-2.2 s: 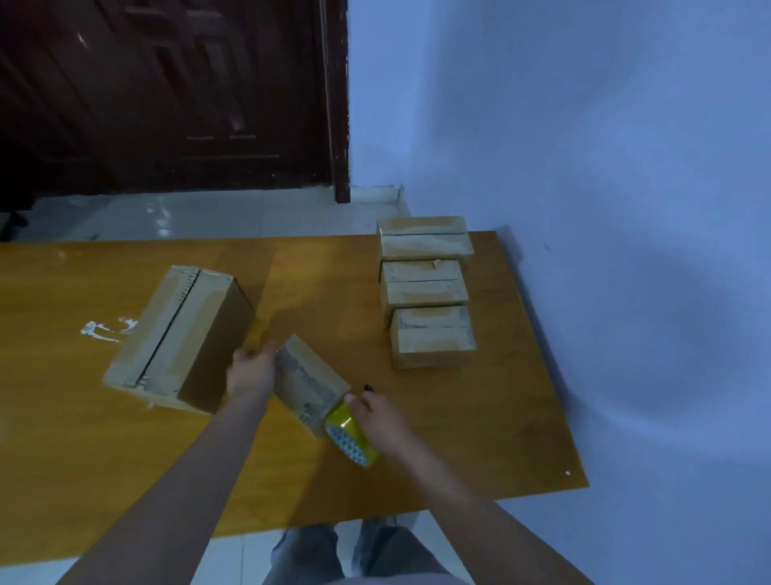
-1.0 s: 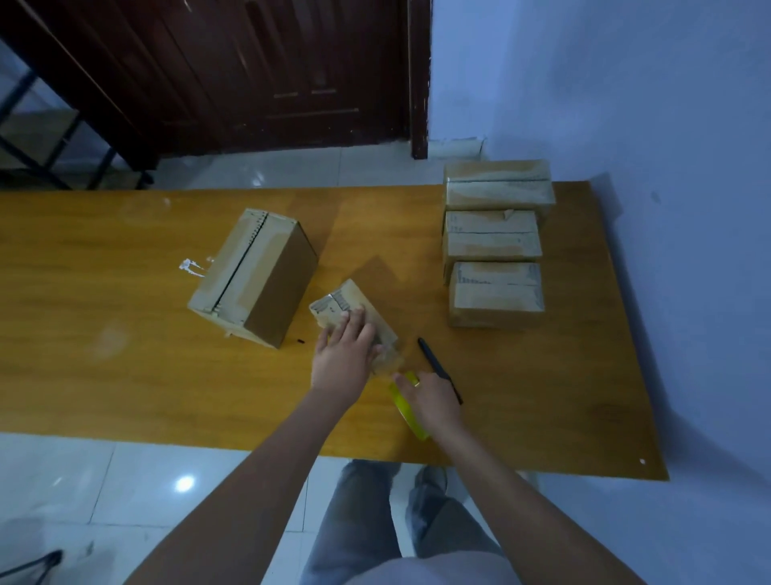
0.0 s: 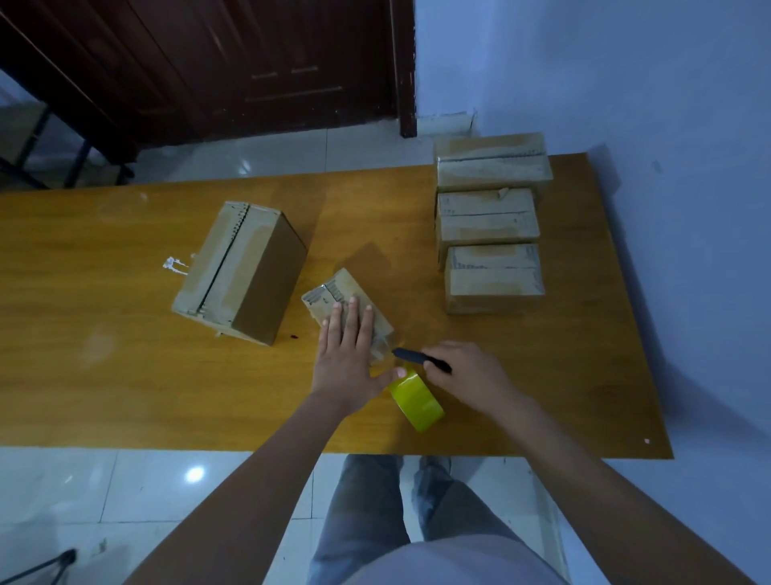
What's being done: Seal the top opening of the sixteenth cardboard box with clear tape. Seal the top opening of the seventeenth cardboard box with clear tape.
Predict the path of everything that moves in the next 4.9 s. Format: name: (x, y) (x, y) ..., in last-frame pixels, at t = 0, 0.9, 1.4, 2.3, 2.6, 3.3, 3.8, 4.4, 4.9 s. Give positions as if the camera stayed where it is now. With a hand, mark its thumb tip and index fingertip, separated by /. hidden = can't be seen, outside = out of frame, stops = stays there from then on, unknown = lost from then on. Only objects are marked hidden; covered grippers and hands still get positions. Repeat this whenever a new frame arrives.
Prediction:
small cardboard box with printed label: (347, 311) (349, 311) (348, 311) (347, 313) (347, 331) (353, 345) stops
yellow roll of clear tape: (417, 402) (417, 402) (420, 402) (437, 398) (445, 369) (399, 337) (380, 356) (375, 405) (384, 405)
black utility knife: (423, 359) (447, 354) (457, 344) stops
left hand: (407, 366)/(365, 304) (408, 365)/(364, 304) (409, 365)/(364, 304) (391, 356)/(357, 324) (408, 301)/(382, 302) (404, 279)/(398, 291) (403, 283)/(388, 297) (398, 302)/(387, 318) (399, 300)/(387, 316)
right hand: (424, 361)/(418, 361) (448, 348)/(452, 352) (395, 359)/(391, 365) (426, 358)/(422, 368) (434, 328)/(434, 337) (410, 301)/(404, 296) (359, 345)/(362, 371) (373, 366)/(372, 403) (386, 367)/(384, 400)

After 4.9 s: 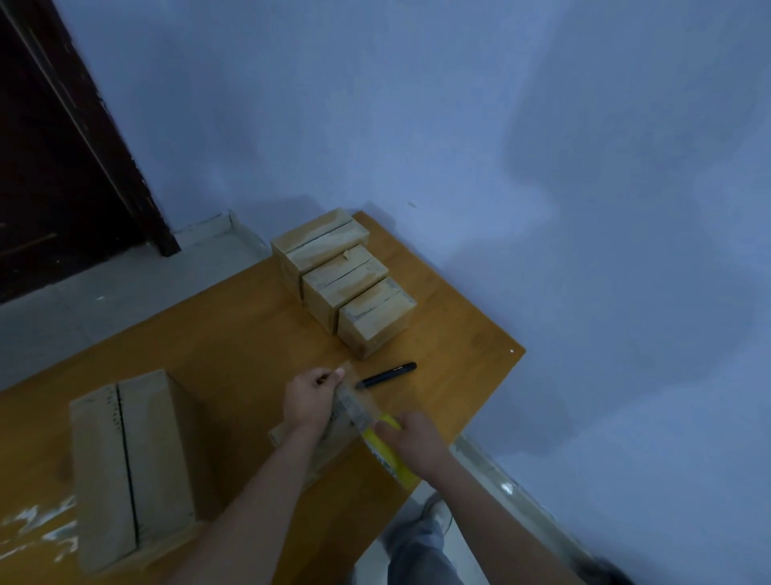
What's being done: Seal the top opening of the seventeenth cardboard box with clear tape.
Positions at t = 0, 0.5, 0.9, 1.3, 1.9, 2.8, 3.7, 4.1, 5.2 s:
small cardboard box with printed label: (330, 434) (330, 434) (337, 429) (341, 428) (313, 404) stops
yellow roll of clear tape: (390, 452) (388, 446) (393, 443) (394, 449) (370, 442) (377, 460) (377, 460) (377, 460) (370, 467)
black utility knife: (388, 375) (388, 375) (388, 375) (388, 375) (388, 375) (386, 385) (387, 420) (403, 407) (395, 410)
left hand: (342, 367)/(338, 388) (337, 369)/(335, 384) (337, 374)/(333, 388) (323, 383)/(325, 393) (352, 406)/(343, 386) (364, 429)/(340, 390) (371, 436)/(339, 385) (373, 432)/(340, 382) (353, 408)/(337, 398)
right hand: (374, 421)/(397, 441) (372, 418)/(392, 438) (375, 415)/(389, 435) (374, 419)/(395, 437) (360, 426)/(360, 441) (396, 386)/(396, 381) (390, 419)/(374, 402) (406, 408)/(401, 399) (361, 432)/(356, 437)

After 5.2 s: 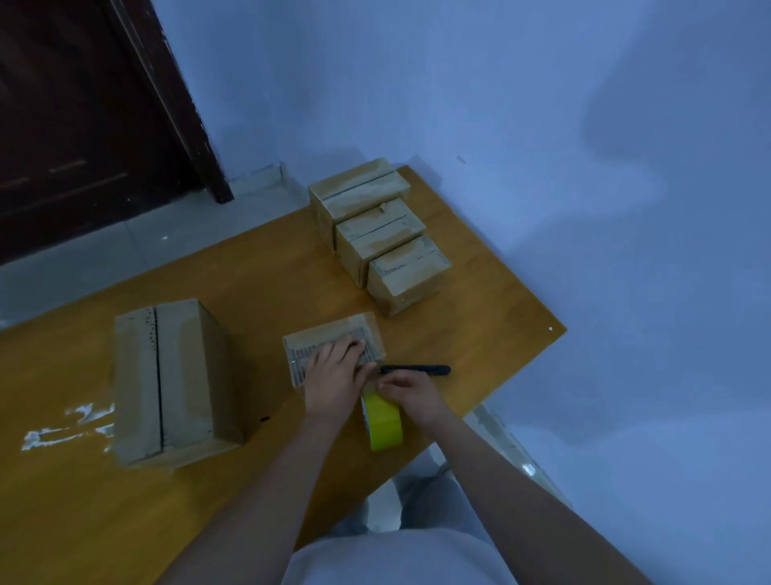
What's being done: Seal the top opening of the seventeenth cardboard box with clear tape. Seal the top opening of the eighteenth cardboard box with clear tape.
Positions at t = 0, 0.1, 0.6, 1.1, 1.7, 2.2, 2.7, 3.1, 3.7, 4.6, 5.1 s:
small cardboard box with printed label: (333, 349) (331, 342) (316, 363) (311, 362) (310, 362) (311, 360) (311, 361) (310, 347) (295, 355) (315, 374) (316, 376)
yellow roll of clear tape: (382, 420) (385, 426) (406, 408) (401, 415) (400, 415) (398, 411) (398, 409) (396, 407) (395, 407) (399, 397) (408, 359)
left hand: (371, 360)/(358, 349) (369, 353)/(357, 345) (350, 355)/(344, 354) (362, 339)/(355, 329) (376, 339)/(364, 344) (353, 390)/(357, 381) (358, 394)/(351, 392) (349, 380)/(361, 355) (336, 360)/(281, 331) (338, 398)/(349, 337) (393, 322)/(385, 327)
right hand: (376, 385)/(371, 389) (380, 393)/(373, 395) (404, 373)/(399, 374) (402, 383)/(397, 384) (400, 381)/(394, 384) (391, 372)/(388, 378) (391, 372)/(388, 376) (388, 369)/(384, 374) (386, 369)/(385, 370) (391, 360)/(388, 366) (389, 315)/(384, 319)

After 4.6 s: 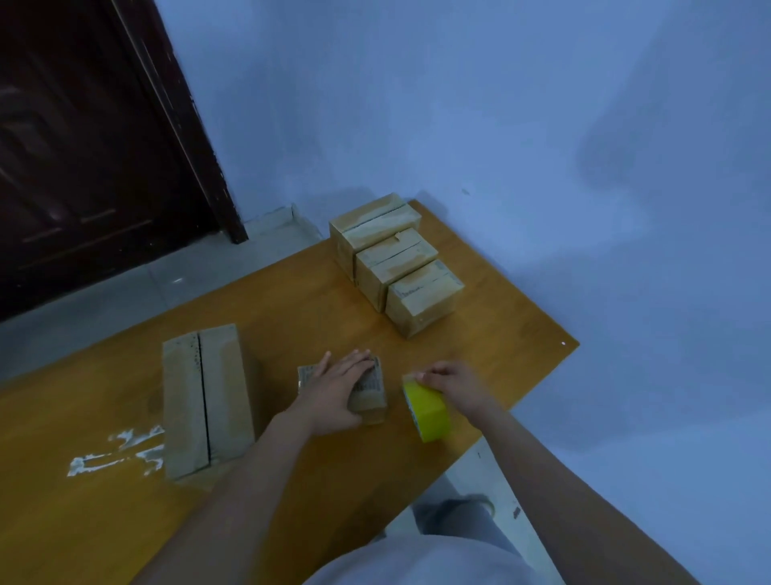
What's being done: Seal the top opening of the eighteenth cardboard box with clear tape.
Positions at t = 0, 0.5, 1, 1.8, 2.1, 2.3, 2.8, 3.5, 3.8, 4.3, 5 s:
yellow roll of clear tape: (426, 409) (434, 370) (427, 360) (418, 404) (423, 431) (414, 429) (402, 448) (392, 442) (391, 442) (393, 439) (411, 416)
left hand: (368, 413)/(375, 355) (421, 334)/(412, 340) (406, 314)/(398, 328) (377, 299)/(375, 311) (383, 306)/(378, 317) (381, 317)/(374, 325) (382, 342)/(379, 351) (381, 339)/(375, 349) (380, 340)/(375, 347) (371, 354)/(360, 354) (359, 327)/(357, 333)
right hand: (416, 374)/(415, 379) (414, 330)/(410, 334) (415, 311)/(419, 299) (408, 369)/(431, 387) (406, 383)/(423, 403) (403, 386)/(423, 414) (397, 420)/(391, 428) (384, 414)/(377, 424) (381, 414)/(377, 423) (383, 416)/(378, 427) (398, 395)/(404, 407)

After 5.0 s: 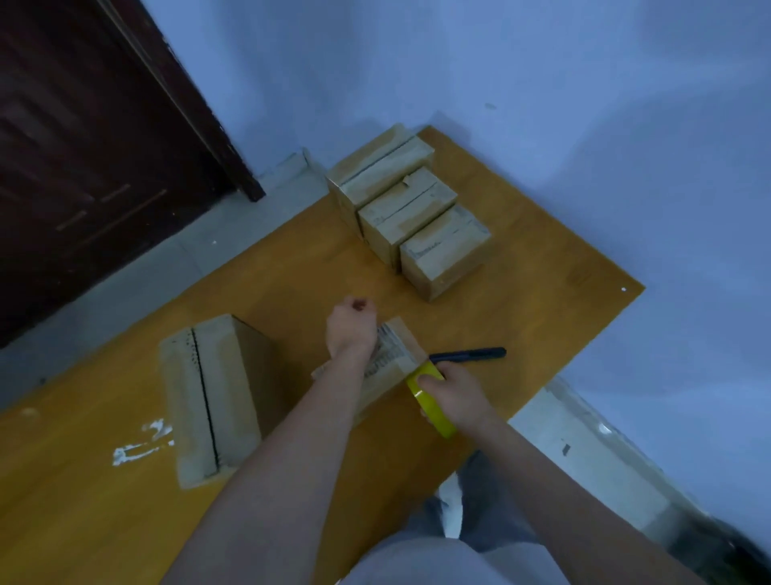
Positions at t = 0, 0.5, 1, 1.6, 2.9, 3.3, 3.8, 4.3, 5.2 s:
small cardboard box with printed label: (373, 365) (360, 361) stops
black utility knife: (467, 355) (467, 355) (467, 355) (461, 357) (484, 368) (517, 349) (601, 346) stops
left hand: (368, 300)/(369, 306) (408, 342)/(387, 320) (424, 359)/(383, 321) (428, 365)/(383, 320) (430, 366)/(383, 322) (431, 366)/(383, 321) (443, 372)/(384, 324) (441, 367)/(384, 324) (415, 359)/(383, 332)
right hand: (417, 377)/(424, 390) (413, 369)/(413, 384) (418, 388)/(419, 404) (461, 354)/(456, 339) (468, 359)/(454, 358) (483, 352)/(469, 349) (435, 362)/(428, 362) (425, 374)/(426, 376) (431, 371)/(432, 371)

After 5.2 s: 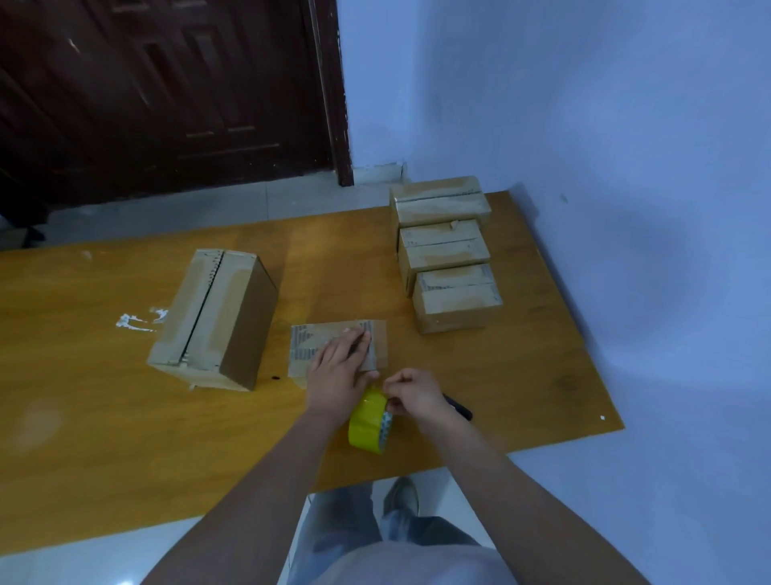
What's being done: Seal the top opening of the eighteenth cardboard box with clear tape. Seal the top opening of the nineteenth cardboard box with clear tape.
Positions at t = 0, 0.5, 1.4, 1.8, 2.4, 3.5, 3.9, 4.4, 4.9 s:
small cardboard box with printed label: (335, 351) (330, 347) (328, 351) (324, 353) (324, 352) (324, 361) (323, 361) (328, 361) (328, 318)
yellow roll of clear tape: (371, 421) (400, 449) (398, 422) (406, 426) (404, 432) (399, 419) (410, 425) (401, 402) (387, 394)
left hand: (376, 370)/(365, 334) (372, 373)/(359, 333) (378, 337)/(359, 317) (373, 329)/(369, 332) (380, 333)/(376, 342) (373, 371)/(369, 367) (373, 354)/(380, 352) (288, 323)/(268, 329) (289, 317)/(283, 308)
right hand: (384, 387)/(384, 387) (409, 409)/(405, 410) (409, 383)/(408, 390) (416, 388)/(416, 394) (411, 393)/(410, 398) (409, 383)/(406, 388) (415, 387)/(414, 392) (379, 361)/(386, 364) (369, 353)/(376, 361)

